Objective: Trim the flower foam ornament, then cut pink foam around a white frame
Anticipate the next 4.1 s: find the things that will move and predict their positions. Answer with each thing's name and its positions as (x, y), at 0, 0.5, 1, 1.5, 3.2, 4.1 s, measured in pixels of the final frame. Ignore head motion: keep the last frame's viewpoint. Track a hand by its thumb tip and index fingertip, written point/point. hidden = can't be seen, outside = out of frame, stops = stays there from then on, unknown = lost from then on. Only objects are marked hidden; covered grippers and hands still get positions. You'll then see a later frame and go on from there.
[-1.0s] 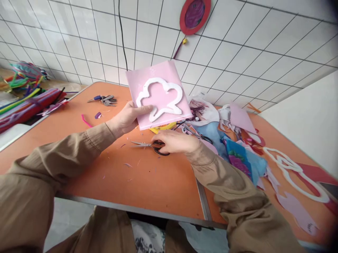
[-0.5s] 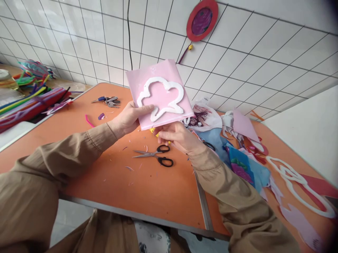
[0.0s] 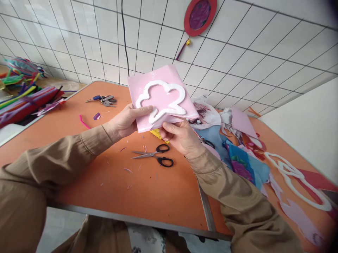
pink foam sheet with white flower frame: (161, 98) (162, 100) (164, 104) (159, 96) (137, 109) (137, 124)
black-handled scissors: (155, 154) (155, 154) (155, 154) (155, 154) hidden (172, 155)
left hand: (156, 107)/(156, 108) (156, 108)/(158, 109) (158, 111)/(159, 112) (154, 104)/(154, 104) (133, 115)/(133, 114) (136, 131)/(136, 129)

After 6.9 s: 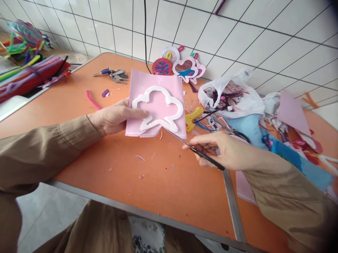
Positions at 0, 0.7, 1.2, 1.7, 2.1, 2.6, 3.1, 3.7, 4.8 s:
pink foam sheet with white flower frame: (157, 105) (154, 99) (155, 103) (151, 98) (150, 95) (152, 95) (146, 80) (135, 76) (136, 78)
black-handled scissors: hidden (194, 144) (185, 145) (187, 150) (190, 140) (187, 144) (170, 145) (147, 133) (148, 132)
left hand: (155, 113)/(155, 110) (151, 109)/(151, 106) (152, 111)/(152, 108) (149, 106)/(152, 99) (146, 103)/(148, 96) (147, 103)/(151, 98) (146, 91)/(144, 86) (139, 88)/(136, 84) (141, 89)/(138, 88)

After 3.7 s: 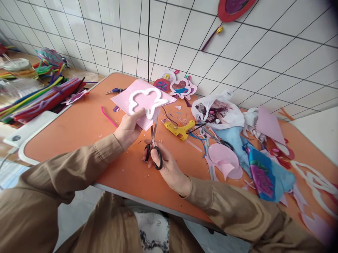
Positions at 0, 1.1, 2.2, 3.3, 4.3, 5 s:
right hand: (150, 146)/(145, 145) (152, 146)/(145, 146) (159, 153)/(146, 148) (161, 147)/(148, 147) (157, 146)/(149, 145) (156, 148)/(147, 148)

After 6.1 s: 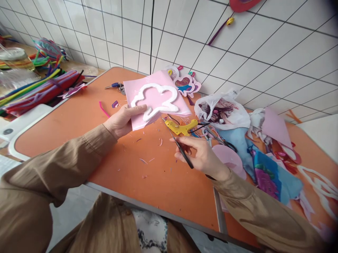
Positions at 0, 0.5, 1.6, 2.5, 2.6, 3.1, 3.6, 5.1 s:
pink foam sheet with white flower frame: (154, 99) (158, 106) (144, 93) (140, 98) (138, 98) (138, 99) (138, 98) (137, 94)
black-handled scissors: (178, 145) (188, 146) (170, 147) (149, 136) (148, 135) stops
left hand: (148, 106)/(149, 102) (151, 112)/(151, 109) (147, 103)/(144, 102) (146, 106)/(141, 105) (145, 105)/(140, 104) (145, 106)/(140, 104) (144, 106)/(139, 104) (145, 103)/(140, 102)
right hand: (172, 153)/(168, 144) (185, 157)/(179, 147) (171, 152)/(162, 150) (143, 137)/(141, 139) (142, 135)/(140, 138) (140, 137)/(141, 139) (138, 137)/(139, 139) (136, 138)/(138, 138)

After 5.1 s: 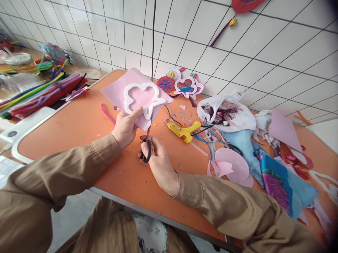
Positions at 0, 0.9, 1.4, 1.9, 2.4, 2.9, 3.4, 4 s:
pink foam sheet with white flower frame: (139, 96) (139, 95) (136, 91) (143, 94) (157, 102) (160, 111) (163, 116) (169, 124)
black-handled scissors: (147, 137) (148, 136) (149, 136) (156, 147) (175, 155) (175, 163) (169, 161) (169, 161)
left hand: (147, 105)/(141, 104) (147, 106)/(142, 105) (145, 102)/(139, 100) (143, 102)/(142, 100) (149, 112)/(152, 107) (156, 118)/(156, 114) (161, 124)/(160, 119) (165, 135)/(165, 126)
right hand: (138, 141)/(140, 140) (138, 142)/(140, 141) (139, 141)/(141, 140) (149, 157)/(152, 148) (177, 163)/(172, 158) (184, 169)/(175, 156) (182, 170)/(174, 164) (187, 125)/(182, 125)

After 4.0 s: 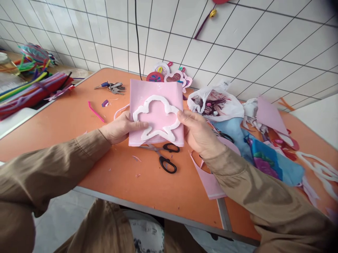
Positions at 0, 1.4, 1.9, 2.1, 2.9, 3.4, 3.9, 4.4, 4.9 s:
right hand: (174, 112)/(170, 115) (167, 120)/(170, 126) (167, 119)/(172, 125) (168, 118)/(172, 126) (166, 121)/(171, 125) (167, 118)/(172, 124) (168, 122)/(170, 123) (161, 131)/(168, 124) (162, 131)/(168, 122)

